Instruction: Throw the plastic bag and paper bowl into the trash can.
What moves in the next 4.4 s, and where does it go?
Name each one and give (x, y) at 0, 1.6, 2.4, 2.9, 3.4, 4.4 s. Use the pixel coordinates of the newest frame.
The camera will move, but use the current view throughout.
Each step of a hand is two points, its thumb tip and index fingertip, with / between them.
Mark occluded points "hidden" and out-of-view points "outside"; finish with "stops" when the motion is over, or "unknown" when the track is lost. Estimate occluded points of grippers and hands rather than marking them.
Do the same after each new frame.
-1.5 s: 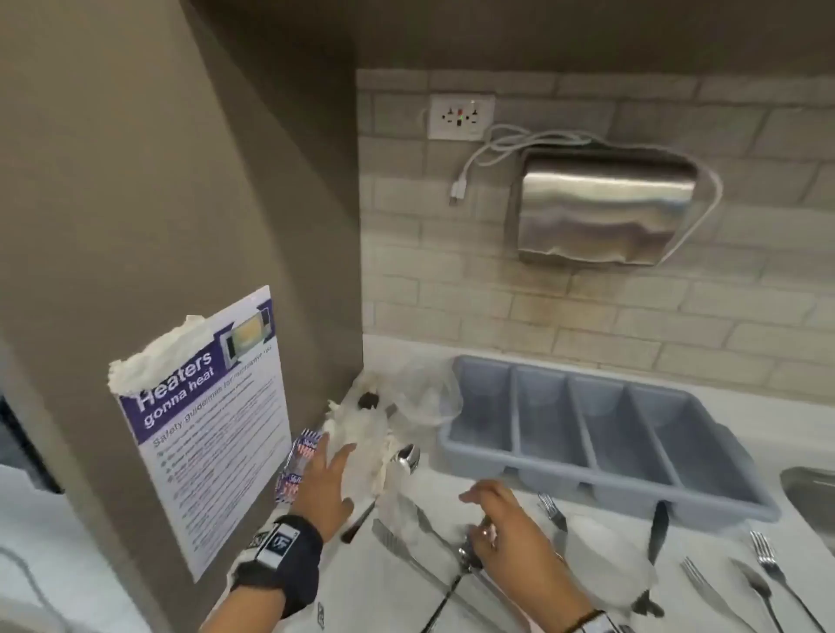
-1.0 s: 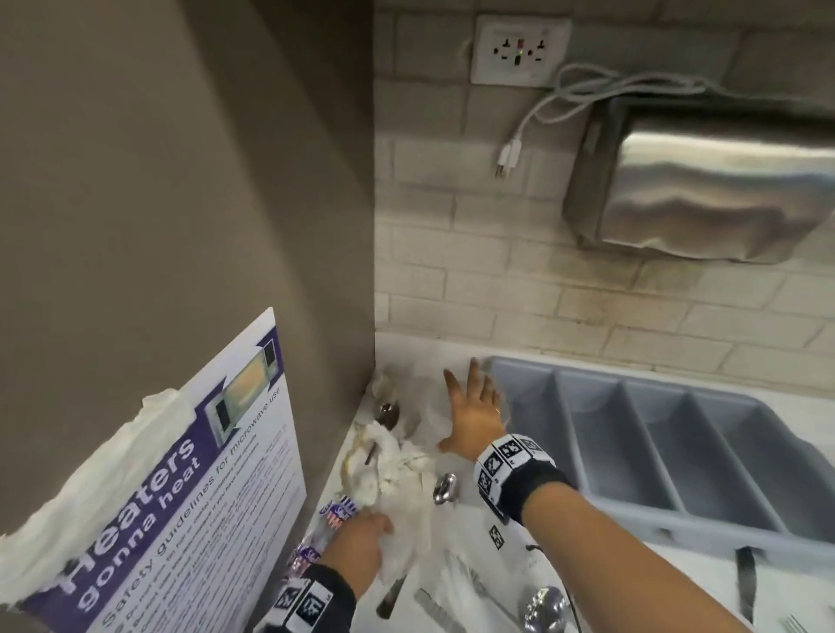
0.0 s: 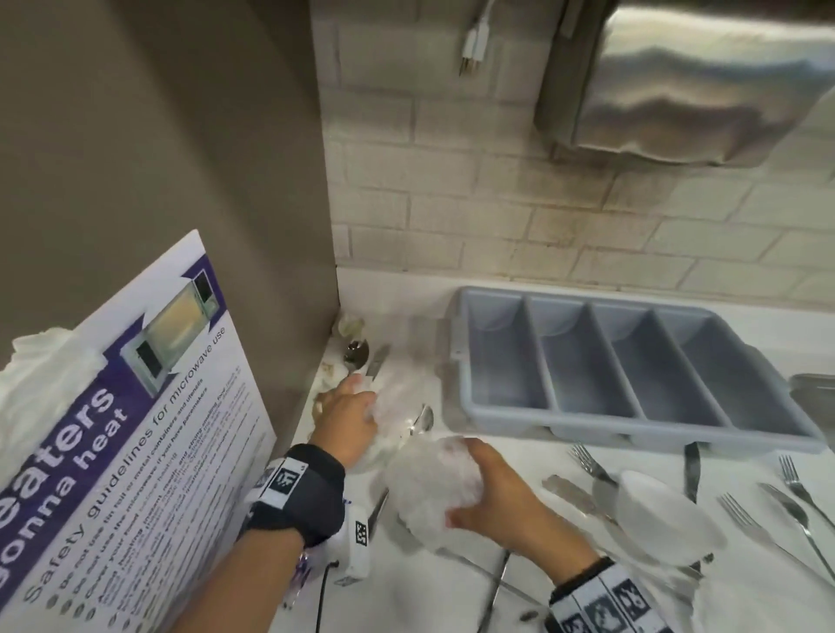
crumpled whitish plastic bag: (388, 415) outside hidden hidden hidden hidden
clear plastic bag: (432, 486) outside outside outside hidden hidden
thin stained plastic bag: (757, 600) (757, 600) (757, 600) (757, 600) (757, 600) (637, 554)
colorful plastic wrapper: (300, 574) (300, 574) (300, 574) (300, 574) (300, 574) (357, 475)
left hand: (361, 422)/(378, 406) outside unknown
right hand: (440, 515)/(444, 443) outside unknown

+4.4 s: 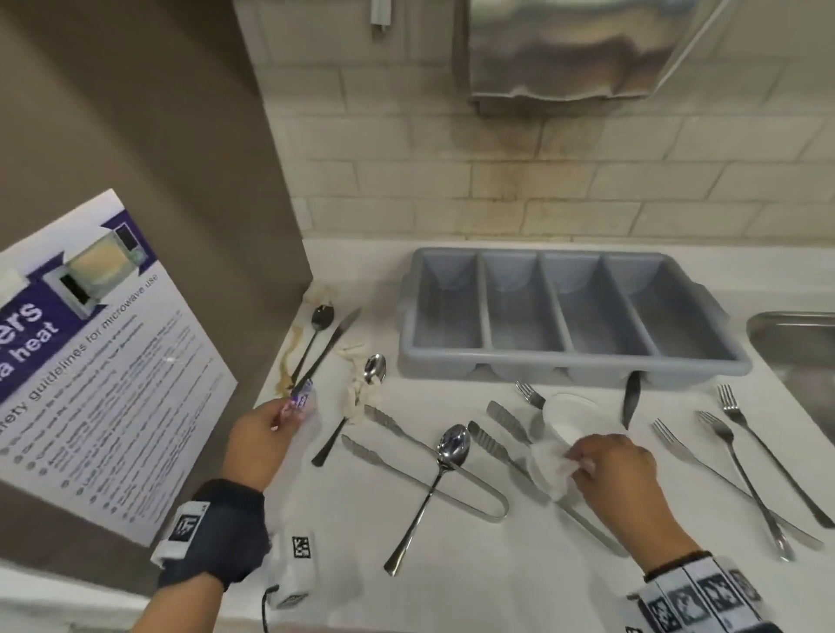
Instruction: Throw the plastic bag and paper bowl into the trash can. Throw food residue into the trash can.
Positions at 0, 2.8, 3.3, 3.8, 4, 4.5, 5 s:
white food scrap: (354, 385) (354, 385) (354, 385) (348, 369) (346, 363) (340, 346) (458, 329)
yellowish peel strip: (286, 362) (286, 362) (286, 362) (286, 362) (286, 362) (286, 347) (355, 354)
pale crumpled food scrap: (320, 294) (320, 294) (320, 294) (320, 294) (320, 294) (320, 294) (341, 299)

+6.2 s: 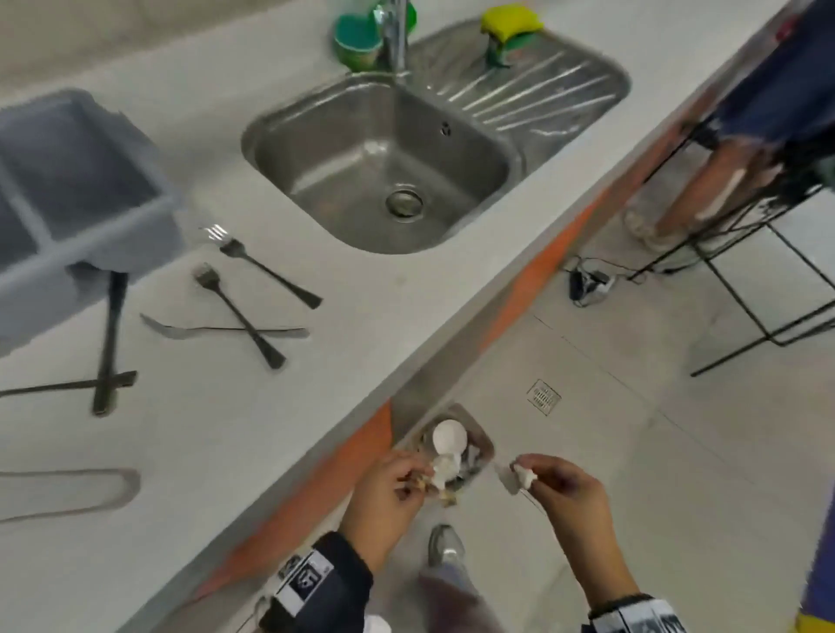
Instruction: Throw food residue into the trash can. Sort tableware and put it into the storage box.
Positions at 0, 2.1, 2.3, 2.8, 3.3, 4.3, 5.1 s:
metal tongs: (59, 493) (59, 493) (59, 493) outside outside outside outside
table knife: (111, 342) (111, 342) (111, 342) (112, 338) outside outside outside
metal fork: (59, 386) (59, 386) (59, 386) (59, 386) (59, 386) (59, 386) (34, 434)
metal fork: (222, 329) (222, 329) (222, 329) (222, 329) (222, 329) (231, 330) outside
left hand: (417, 495)/(439, 481) outside (46, 495)/(24, 441) outside outside outside outside/(8, 481)
right hand: (516, 479)/(515, 471) (236, 497)/(187, 524) (66, 412)/(28, 387) (124, 391)/(115, 382) outside (196, 334)/(192, 308) outside

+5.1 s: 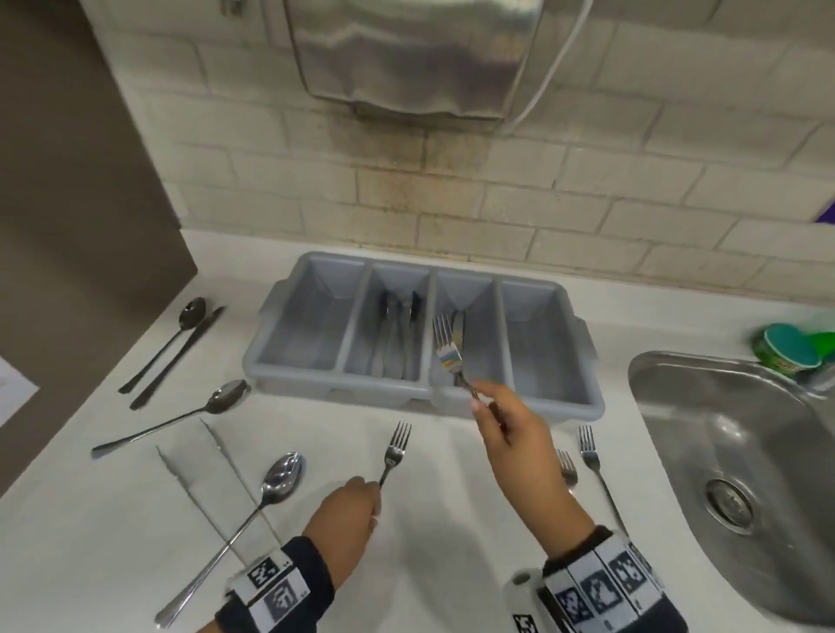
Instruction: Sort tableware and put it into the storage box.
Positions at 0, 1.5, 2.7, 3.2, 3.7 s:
metal tongs: (222, 502) (222, 502) (222, 502) (167, 477) hidden
metal fork: (388, 470) (330, 305) hidden (322, 326) (322, 326)
metal fork: (470, 385) hidden hidden (322, 326) (322, 326)
metal fork: (569, 472) (569, 492) (319, 307) (322, 326) (322, 326)
large metal serving spoon: (235, 535) (235, 535) (228, 527) (253, 522) (253, 522)
left hand: (370, 508)/(379, 510) (325, 329)/(330, 317) (224, 537)/(233, 533) (138, 490)/(140, 444) unknown
right hand: (473, 402)/(458, 393) (542, 548)/(555, 513) (304, 328)/(310, 329) (324, 356)/(308, 349) unknown

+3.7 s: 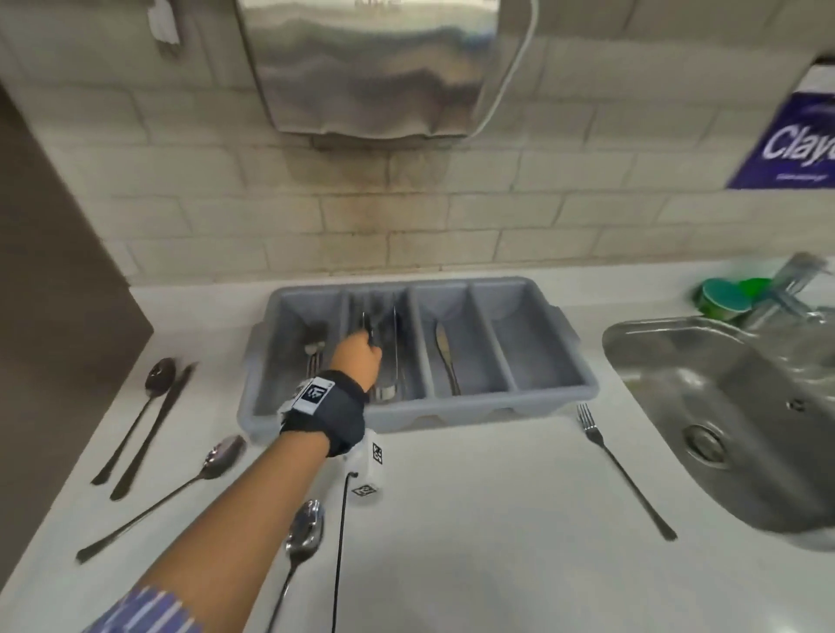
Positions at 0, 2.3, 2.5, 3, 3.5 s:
metal fork: (625, 472) hidden (307, 362) stops
large metal serving spoon: (291, 570) (291, 570) (291, 570) (275, 602) (417, 409)
long metal spoon: (163, 500) (163, 500) (163, 500) (171, 512) (221, 515)

